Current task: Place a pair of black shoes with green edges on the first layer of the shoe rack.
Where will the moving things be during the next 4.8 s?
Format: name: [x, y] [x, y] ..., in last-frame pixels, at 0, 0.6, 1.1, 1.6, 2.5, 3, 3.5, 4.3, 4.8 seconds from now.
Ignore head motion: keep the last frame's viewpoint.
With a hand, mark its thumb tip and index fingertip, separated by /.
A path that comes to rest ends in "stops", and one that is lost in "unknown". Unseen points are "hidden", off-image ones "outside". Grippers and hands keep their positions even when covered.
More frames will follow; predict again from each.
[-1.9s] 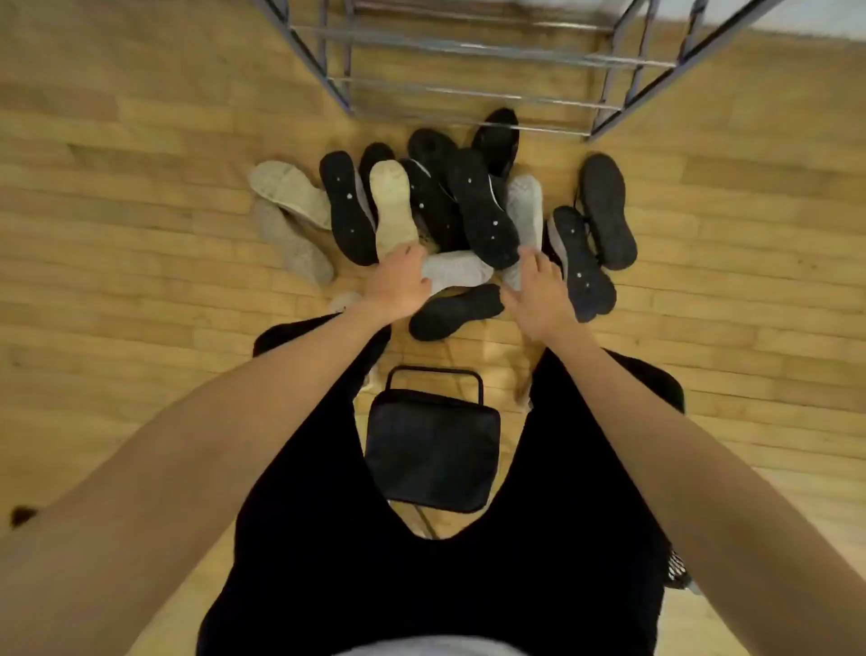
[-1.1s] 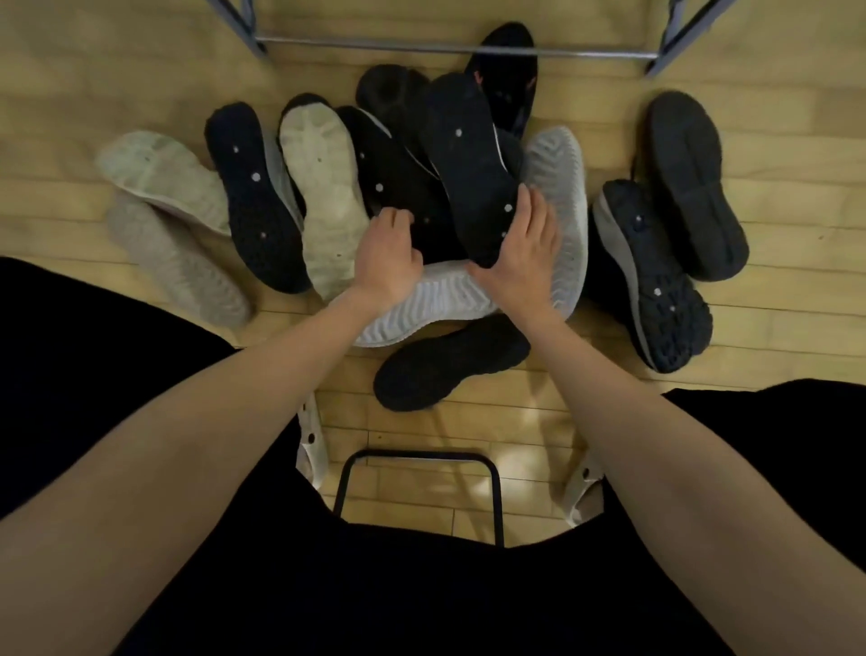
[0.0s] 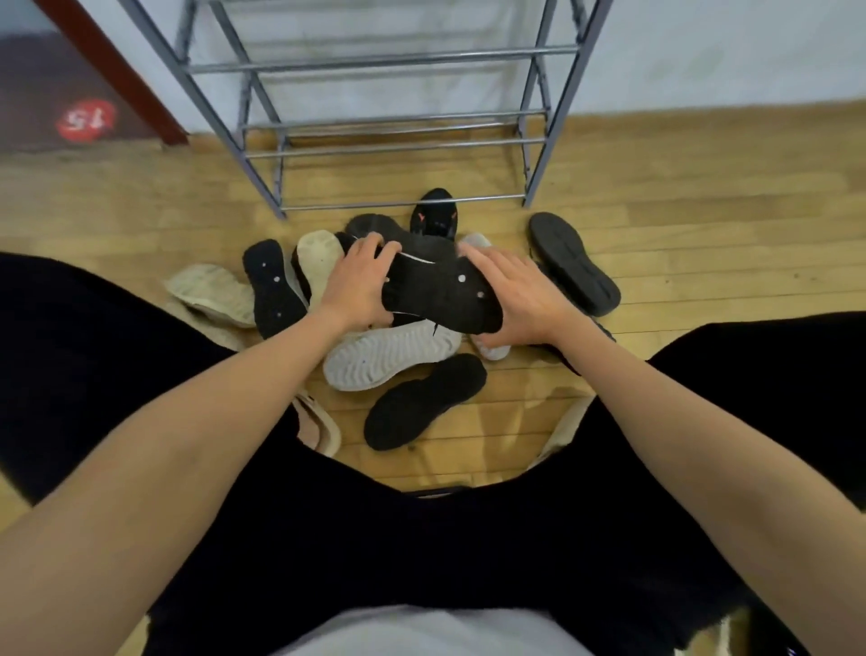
black sneaker with green stripes: [433, 284] [429, 278] [450, 266] [410, 260] [403, 275] [382, 247] [347, 251] [410, 269] [410, 231]
black sneaker with green stripes: [595, 334] [595, 334] [553, 316] [544, 309] [438, 260] [407, 298] [416, 268] [482, 261] [506, 230]
left hand: [396, 316]/[396, 248] [400, 321]/[375, 269] [426, 312]/[396, 272] [415, 303]/[369, 286] [399, 314]/[395, 303] [359, 284]/[360, 268] [330, 289]/[324, 273] [391, 292]/[388, 297] [383, 267]/[382, 269]
right hand: [471, 338]/[466, 240] [500, 328]/[525, 308] [520, 300]/[545, 268] [513, 299]/[553, 253] [438, 279]/[387, 266] [429, 257]/[430, 209] [371, 332]/[422, 284] [490, 268]/[481, 272] [519, 248]/[532, 252]

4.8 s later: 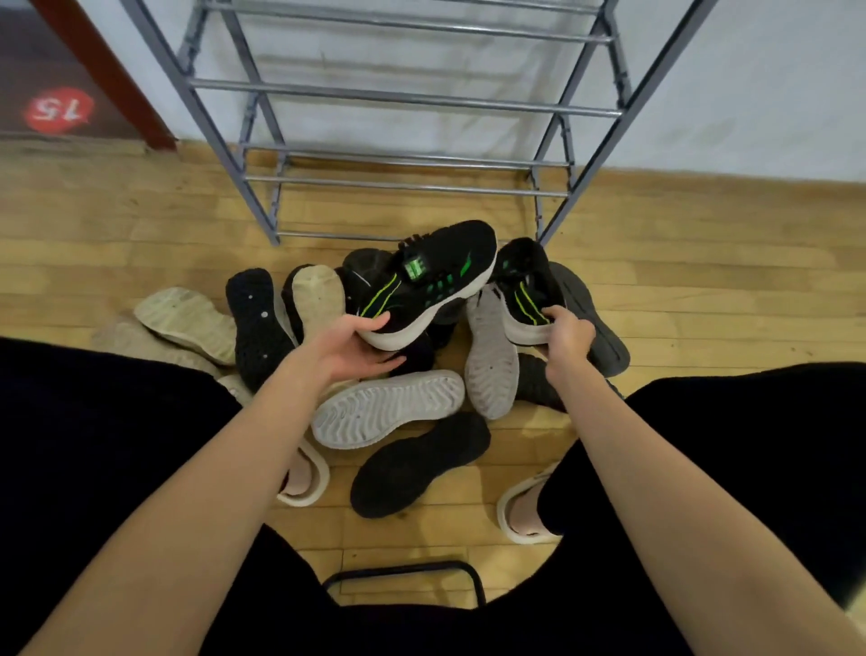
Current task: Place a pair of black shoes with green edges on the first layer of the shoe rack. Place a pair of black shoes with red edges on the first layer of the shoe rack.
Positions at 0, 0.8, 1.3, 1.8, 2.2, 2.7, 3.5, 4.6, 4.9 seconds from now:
black sneaker with green stripes: [428, 284] [436, 210] [433, 186] [427, 196] stops
black sneaker with green stripes: [528, 289] [511, 217] [507, 199] [507, 206] stops
black sneaker with red accents: [372, 268] [372, 268] [372, 268] [372, 268] [372, 268] [408, 280] [461, 315] [450, 329] [415, 324]
left hand: [397, 323]/[393, 323] [433, 244]/[420, 237] [428, 227]/[417, 226] [402, 290]/[409, 280] [377, 349]/[379, 331] [375, 332]/[375, 324] [451, 325]/[430, 313] [445, 329]/[434, 305] [408, 322]/[398, 301]
right hand: [543, 312]/[554, 317] [523, 238]/[530, 237] [501, 237]/[520, 237] [477, 289]/[493, 268] [438, 328]/[448, 270] [442, 318]/[448, 269] [476, 389]/[516, 340] [564, 400]/[559, 363] [474, 449]/[458, 416]

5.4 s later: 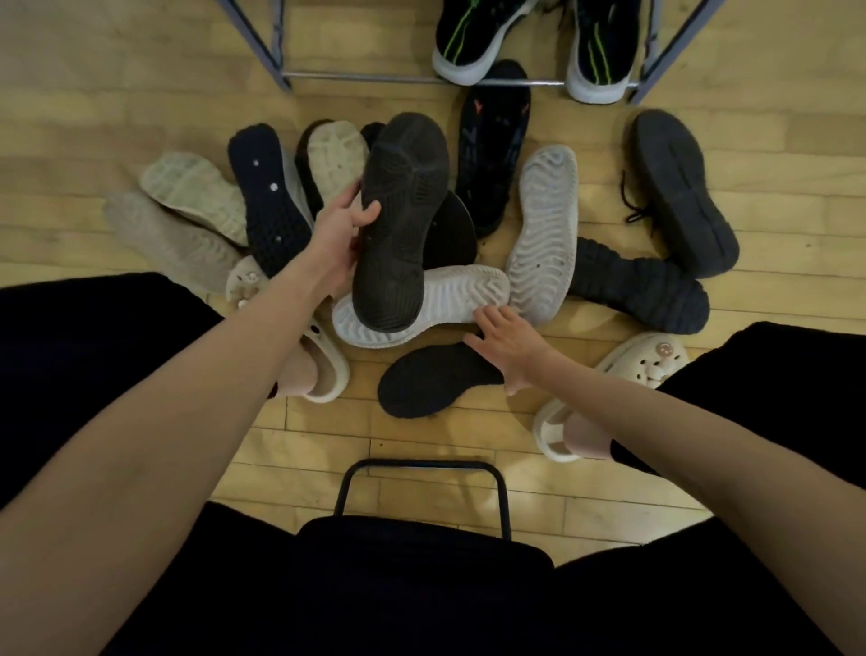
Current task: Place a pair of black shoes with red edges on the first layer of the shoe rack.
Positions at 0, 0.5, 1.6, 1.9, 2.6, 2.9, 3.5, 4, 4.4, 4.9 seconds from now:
black sneaker with red accents: [399, 220] [342, 200] [349, 257] [380, 246] [452, 224] [459, 219] [513, 192] [443, 190] [456, 198] [493, 191]
black sneaker with red accents: [307, 156] [307, 156] [307, 156] [307, 156] [307, 156] [307, 156] [307, 156] [335, 201] [335, 202] [330, 147]
beige sneaker: [338, 169] [338, 169] [338, 169] [338, 169] [334, 192] [333, 188] [416, 175] [401, 189] stops
black shoe with gray edges: [447, 375] [503, 265] [520, 207] [526, 211] stops
left hand: [377, 214]/[368, 181] [314, 202]/[302, 168] [317, 247]/[316, 231] [339, 244]/[346, 237] [382, 229]/[319, 204] [395, 230]/[322, 203] [423, 169]/[405, 162] [363, 186]/[314, 115] [369, 184]/[318, 110] [376, 161]/[325, 35]
right hand: [502, 385]/[465, 330] [554, 331]/[579, 262] [486, 255]/[533, 225] [390, 229]/[386, 246] [463, 201]/[461, 210] [479, 198]/[464, 206] [547, 179]/[520, 189] [475, 168]/[454, 186] [486, 173]/[467, 197] [531, 168]/[501, 180]

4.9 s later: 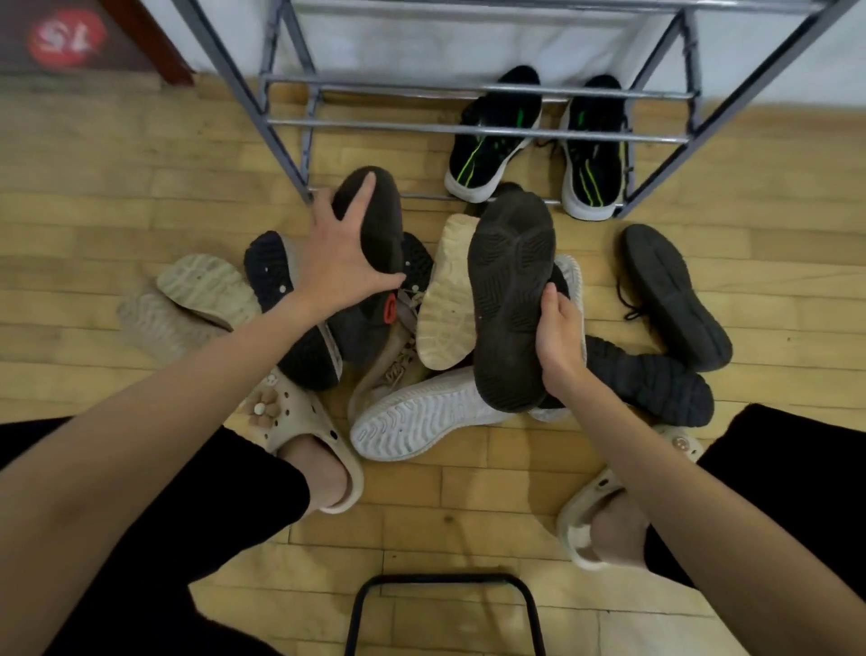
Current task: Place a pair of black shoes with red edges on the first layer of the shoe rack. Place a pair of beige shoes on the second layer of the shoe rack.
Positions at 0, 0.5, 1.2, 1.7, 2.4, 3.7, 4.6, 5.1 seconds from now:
black sneaker with red accents: [511, 299] [571, 308] [588, 313] [594, 299] [532, 263] [467, 204] [410, 138] [413, 143]
black sneaker with red accents: [365, 264] [489, 292] [514, 298] [512, 277] [465, 323] [340, 208] [329, 139] [324, 147]
left hand: [408, 276]/[368, 174] [521, 270]/[483, 179] [527, 362]/[489, 307] [494, 298]/[504, 284] [463, 278]/[469, 275] [319, 228]/[356, 235] [319, 162]/[333, 163] [306, 264]/[306, 262]
right hand: [550, 284]/[522, 292] [617, 294]/[581, 299] [635, 303]/[603, 306] [647, 290]/[613, 291] [547, 239]/[547, 250] [413, 269]/[489, 219] [397, 172]/[418, 151] [423, 259]/[431, 237]

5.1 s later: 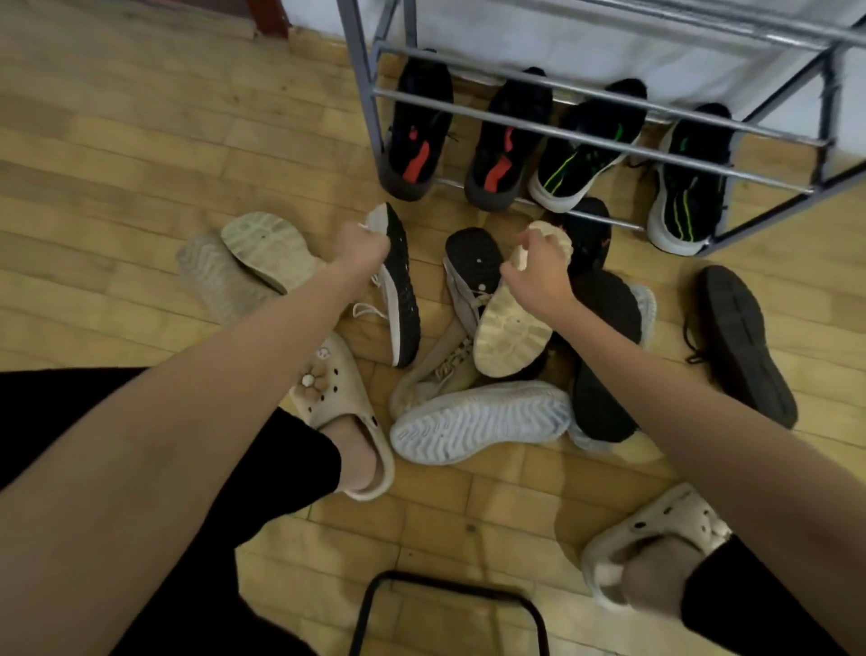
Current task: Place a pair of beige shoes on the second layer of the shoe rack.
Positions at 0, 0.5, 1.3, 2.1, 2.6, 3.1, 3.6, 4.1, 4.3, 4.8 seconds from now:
beige sneaker: [520, 303] [524, 299] [500, 294] [476, 281] [478, 275] [467, 296] [495, 298] [573, 303] [620, 303] [740, 278]
beige sneaker: [273, 252] [273, 252] [273, 252] [273, 252] [273, 252] [286, 262] [289, 246] [359, 270] [401, 281] [519, 202]
left hand: [383, 245]/[381, 242] [414, 331]/[391, 311] [414, 276]/[404, 268] [393, 292]/[400, 283] [397, 303]/[406, 297] [329, 279]/[303, 294] [319, 242]/[318, 251] [335, 257]/[373, 267] [358, 267]/[418, 281] [554, 294]/[501, 260]
right hand: [506, 263]/[516, 242] [490, 340]/[553, 305] [510, 376]/[553, 281] [533, 329]/[588, 274] [455, 286]/[470, 277] [455, 305]/[460, 286] [493, 314]/[477, 302] [557, 303]/[552, 297] [603, 310]/[599, 299] [662, 341]/[770, 281]

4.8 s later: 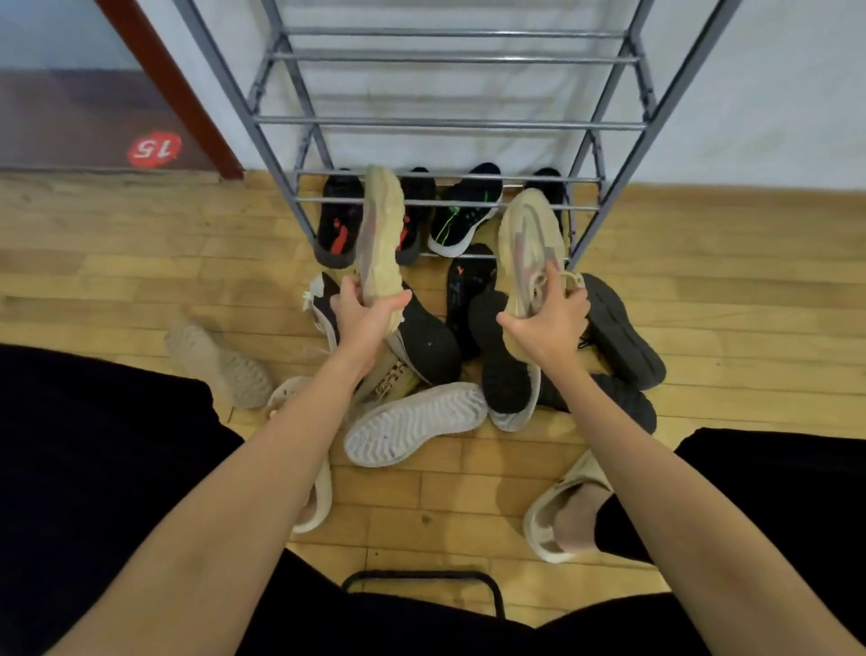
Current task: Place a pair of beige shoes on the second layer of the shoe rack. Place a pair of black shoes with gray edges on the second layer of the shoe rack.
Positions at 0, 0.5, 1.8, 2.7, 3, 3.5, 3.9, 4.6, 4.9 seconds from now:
beige sneaker: [533, 264] [554, 206] [564, 194] stops
beige sneaker: [382, 243] [447, 202] [486, 185] stops
black shoe with gray edges: [499, 354] [499, 354] [499, 354] [492, 322] [492, 319] [483, 352] [482, 362] [476, 366] [434, 353]
black shoe with gray edges: [605, 400] [605, 400] [605, 400] [605, 400] [605, 400] [605, 400] [590, 392] [587, 337] [547, 311]
left hand: [410, 293]/[375, 280] [443, 265]/[411, 232] [453, 250]/[456, 225] [455, 325]/[453, 332] [474, 316]/[481, 322] [470, 329]/[472, 331] [469, 336]/[471, 340] [467, 334]/[466, 341] [436, 315]/[427, 327]
right hand: [495, 312]/[550, 261] [525, 275]/[570, 239] [527, 251]/[534, 220] [483, 366]/[538, 327] [478, 369]/[531, 333] [568, 390]/[593, 357] [583, 409]/[579, 368] [571, 348]/[585, 314] [520, 330]/[564, 293]

